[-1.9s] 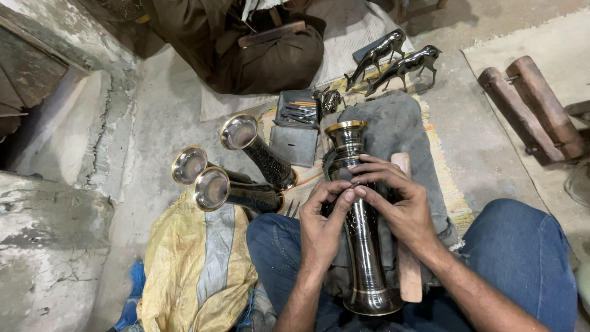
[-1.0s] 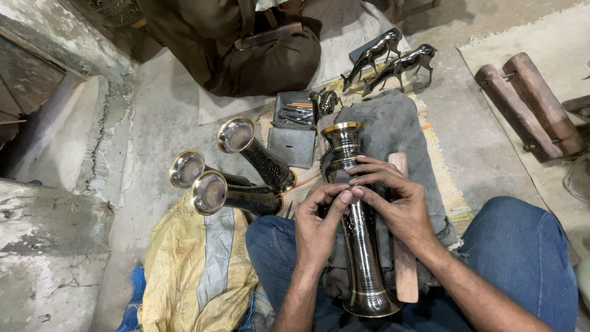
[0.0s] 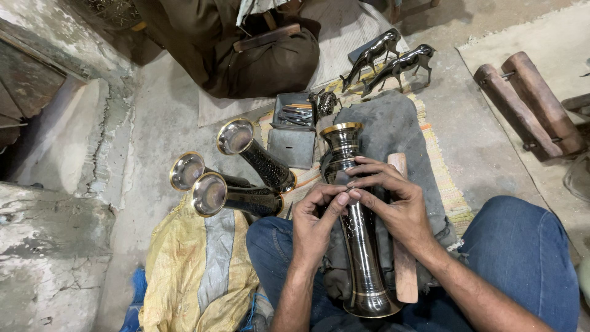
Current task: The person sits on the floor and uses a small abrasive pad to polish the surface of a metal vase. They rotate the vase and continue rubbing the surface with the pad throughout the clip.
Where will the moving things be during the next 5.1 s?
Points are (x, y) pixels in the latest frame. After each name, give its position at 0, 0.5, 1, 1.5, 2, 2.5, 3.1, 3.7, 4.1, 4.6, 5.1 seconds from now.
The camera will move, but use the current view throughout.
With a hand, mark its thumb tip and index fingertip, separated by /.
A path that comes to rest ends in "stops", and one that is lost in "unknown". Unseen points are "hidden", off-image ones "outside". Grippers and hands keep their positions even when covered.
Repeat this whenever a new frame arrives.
left hand: (345, 197)/(349, 190) (336, 198)/(332, 185) (339, 204)/(337, 192) (340, 213)/(338, 191) (334, 210)/(335, 192) (340, 208)/(340, 191) (339, 206)/(338, 190) (340, 210)/(339, 193) (338, 213)/(336, 193) (339, 205)/(338, 186) (341, 206)/(338, 194)
right hand: (355, 198)/(353, 188) (349, 210)/(351, 167) (348, 206)/(349, 166) stops

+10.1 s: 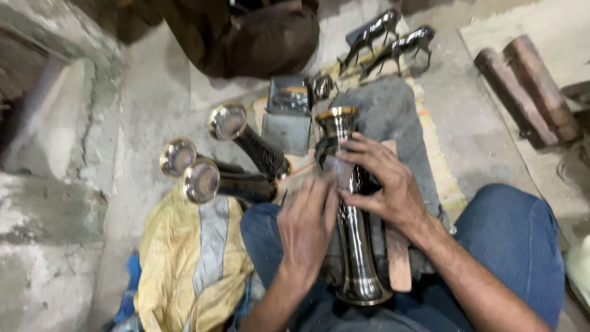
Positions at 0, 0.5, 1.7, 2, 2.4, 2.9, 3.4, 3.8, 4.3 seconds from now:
left hand: (334, 194)/(331, 178) (333, 194)/(330, 180) (331, 183)/(328, 165) (334, 182)/(340, 175) (337, 183)/(341, 176) (339, 182)/(344, 175) stops
right hand: (340, 196)/(340, 155) (342, 196)/(341, 155) (342, 193)/(346, 146) (344, 196)/(343, 175) (345, 187)/(344, 168) (347, 183)/(345, 173) (348, 181)/(346, 170) (351, 181)/(347, 171) (359, 173)/(350, 170)

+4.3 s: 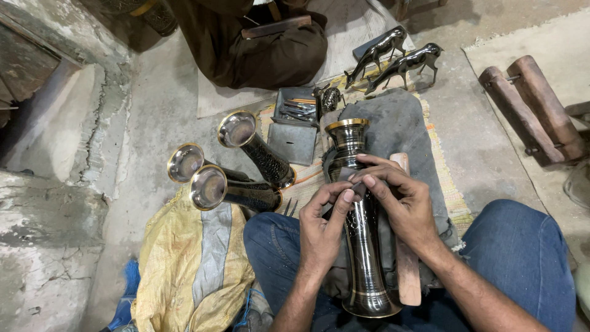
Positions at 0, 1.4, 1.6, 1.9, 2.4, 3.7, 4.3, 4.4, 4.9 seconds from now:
left hand: (351, 194)/(354, 186) (347, 196)/(353, 187) (349, 197)/(347, 186) (346, 195)/(348, 186) (346, 196)/(348, 188) (341, 191)/(349, 185) (339, 190)/(349, 185) (338, 190)/(348, 185) (346, 194)/(351, 186)
right hand: (367, 184)/(358, 181) (357, 195)/(355, 186) (355, 194)/(355, 187) (355, 194)/(355, 184) (355, 195)/(355, 186) (350, 206)/(353, 181) (357, 210)/(361, 171) unknown

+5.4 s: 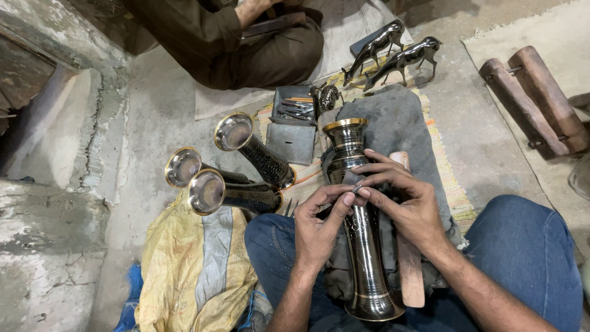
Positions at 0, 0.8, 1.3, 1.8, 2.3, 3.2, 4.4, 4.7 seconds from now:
left hand: (351, 197)/(354, 189) (339, 191)/(340, 179) (340, 202)/(337, 187) (342, 211)/(341, 188) (342, 207)/(339, 189) (344, 213)/(341, 188) (345, 209)/(343, 188) (345, 208)/(343, 184)
right hand: (363, 195)/(361, 186) (354, 212)/(354, 167) (350, 213)/(352, 171) (349, 215)/(351, 171) (349, 217)/(352, 175) (351, 214)/(353, 174) stops

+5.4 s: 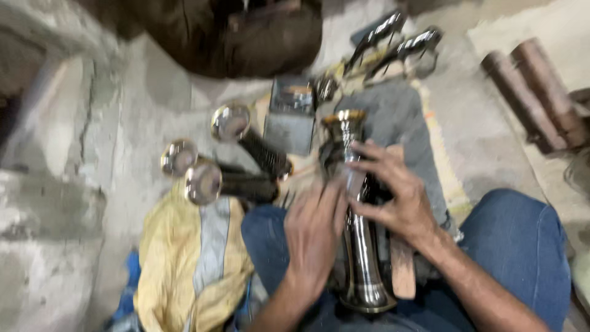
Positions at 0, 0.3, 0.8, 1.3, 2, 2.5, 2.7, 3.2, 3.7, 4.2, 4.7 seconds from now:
left hand: (342, 200)/(338, 183) (341, 197)/(338, 178) stops

